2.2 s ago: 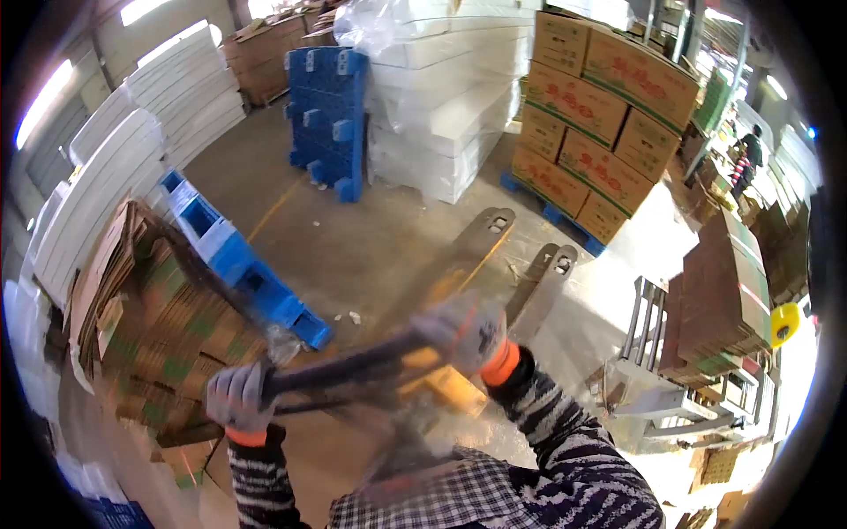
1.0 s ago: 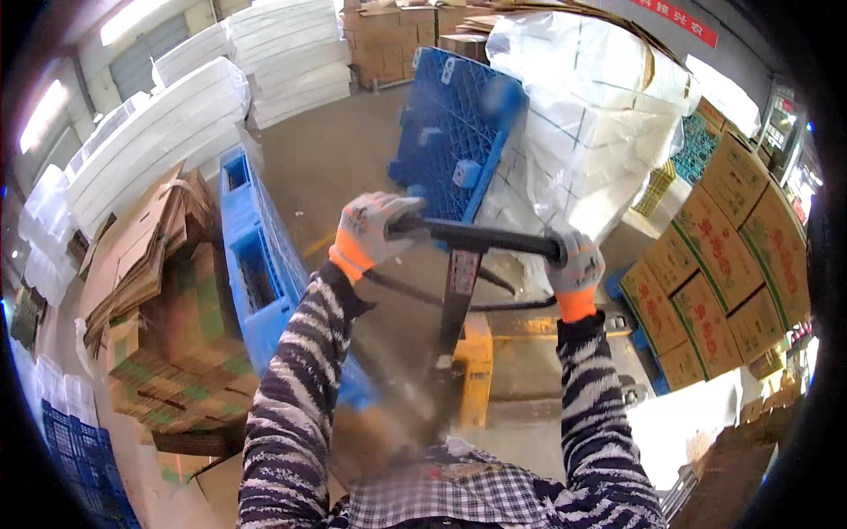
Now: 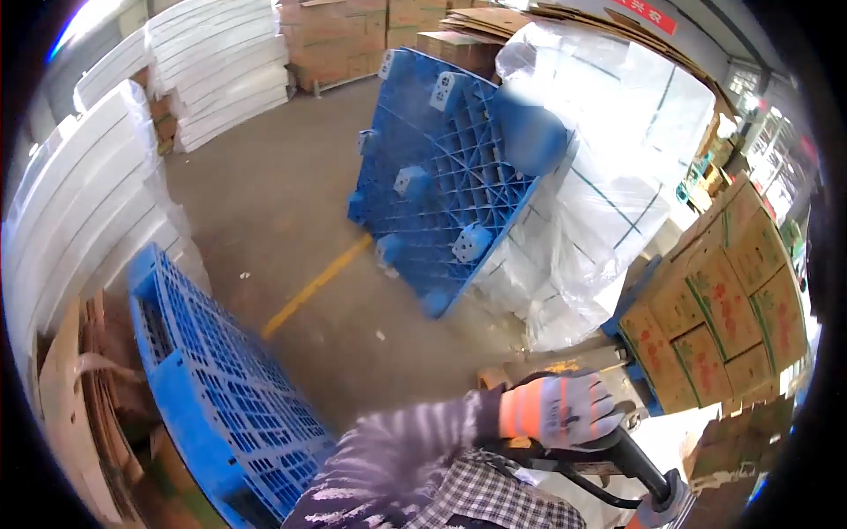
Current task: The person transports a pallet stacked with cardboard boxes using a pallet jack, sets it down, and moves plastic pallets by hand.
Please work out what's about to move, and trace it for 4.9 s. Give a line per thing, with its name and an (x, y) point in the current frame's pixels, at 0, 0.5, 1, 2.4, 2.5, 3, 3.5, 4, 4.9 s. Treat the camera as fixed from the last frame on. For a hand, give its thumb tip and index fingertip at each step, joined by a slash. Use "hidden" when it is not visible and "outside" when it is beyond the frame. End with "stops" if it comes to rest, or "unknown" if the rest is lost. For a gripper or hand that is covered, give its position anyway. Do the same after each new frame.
yellow pallet jack: (510, 390) (561, 391) (552, 330) (299, 206) (284, 193) (251, 156) (236, 131) (229, 100) (221, 68)
left hand: (595, 436)/(614, 416) (564, 461)/(606, 433) (572, 321)/(599, 333) (241, 173)/(243, 181) (238, 163)/(240, 170) (254, 135)/(254, 138) (245, 111)/(246, 113) (244, 87)/(244, 88) (216, 66)/(212, 66)
right hand: (662, 483)/(673, 475) (681, 480)/(685, 471) (590, 513)/(601, 507) (194, 222)/(192, 233) (193, 209)/(191, 220) (206, 152)/(205, 162) (202, 135)/(203, 139) (210, 105)/(212, 107) (180, 80)/(181, 79)

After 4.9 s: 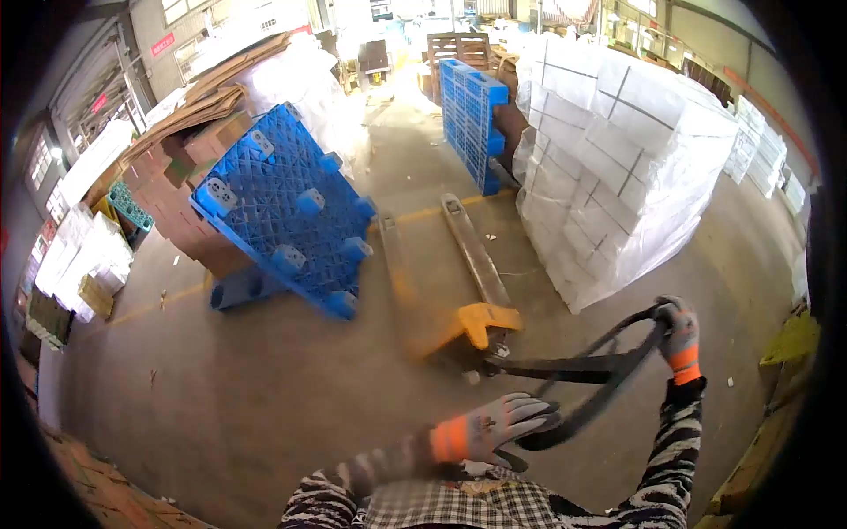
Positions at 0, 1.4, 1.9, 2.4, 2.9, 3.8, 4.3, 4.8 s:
yellow pallet jack: (474, 324) (574, 409) (574, 409) hidden hidden hidden hidden hidden
blue plastic pallet with flat grid top: (467, 123) (467, 123) (467, 123) (467, 123) (447, 71) (464, 88) (456, 89) (443, 104)
left hand: (513, 447)/(537, 413) (302, 364)/(303, 368) (343, 221)/(342, 225) (377, 165)/(379, 169) (413, 138)/(418, 141) (473, 136)/(475, 140) (464, 134)/(467, 137) (421, 147)/(422, 152)
right hand: (663, 322)/(660, 314) (443, 320)/(450, 323) (440, 219)/(446, 226) (488, 145)/(495, 147) (490, 83)/(498, 81) (499, 86)/(502, 91) (469, 79)/(470, 82) (454, 98)/(453, 104)

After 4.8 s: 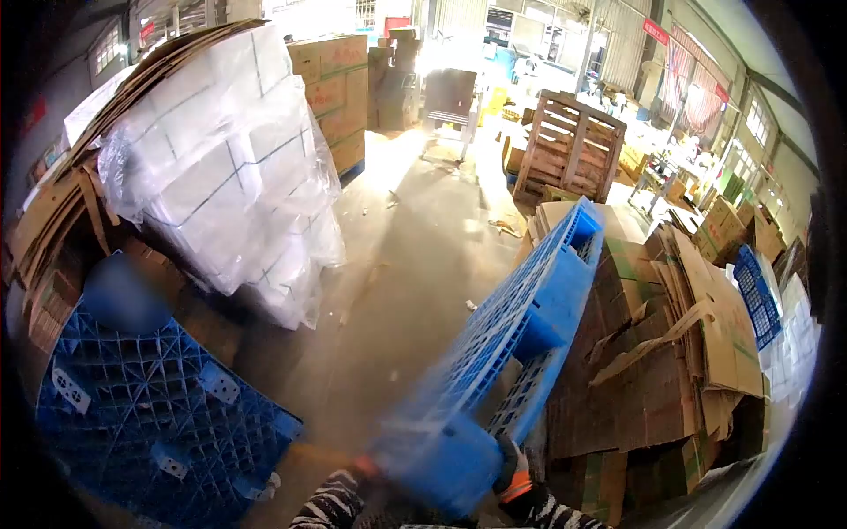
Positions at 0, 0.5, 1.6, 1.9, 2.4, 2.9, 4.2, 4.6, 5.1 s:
blue plastic pallet with flat grid top: (492, 357) (466, 419) (408, 497) (414, 440) (426, 329) (409, 318) stops
left hand: (382, 448)/(385, 449) (354, 506)/(357, 505) outside outside (441, 431)/(444, 435) (413, 459)/(418, 465) (276, 210)/(275, 205) (309, 143)/(314, 139) (306, 164)/(309, 165)
right hand: (504, 440)/(496, 434) (482, 521)/(473, 512) outside (530, 512)/(518, 512) (537, 396)/(526, 396) (499, 482)/(500, 483) (370, 267)/(373, 275) (398, 261)/(400, 269) (401, 234)/(401, 240)

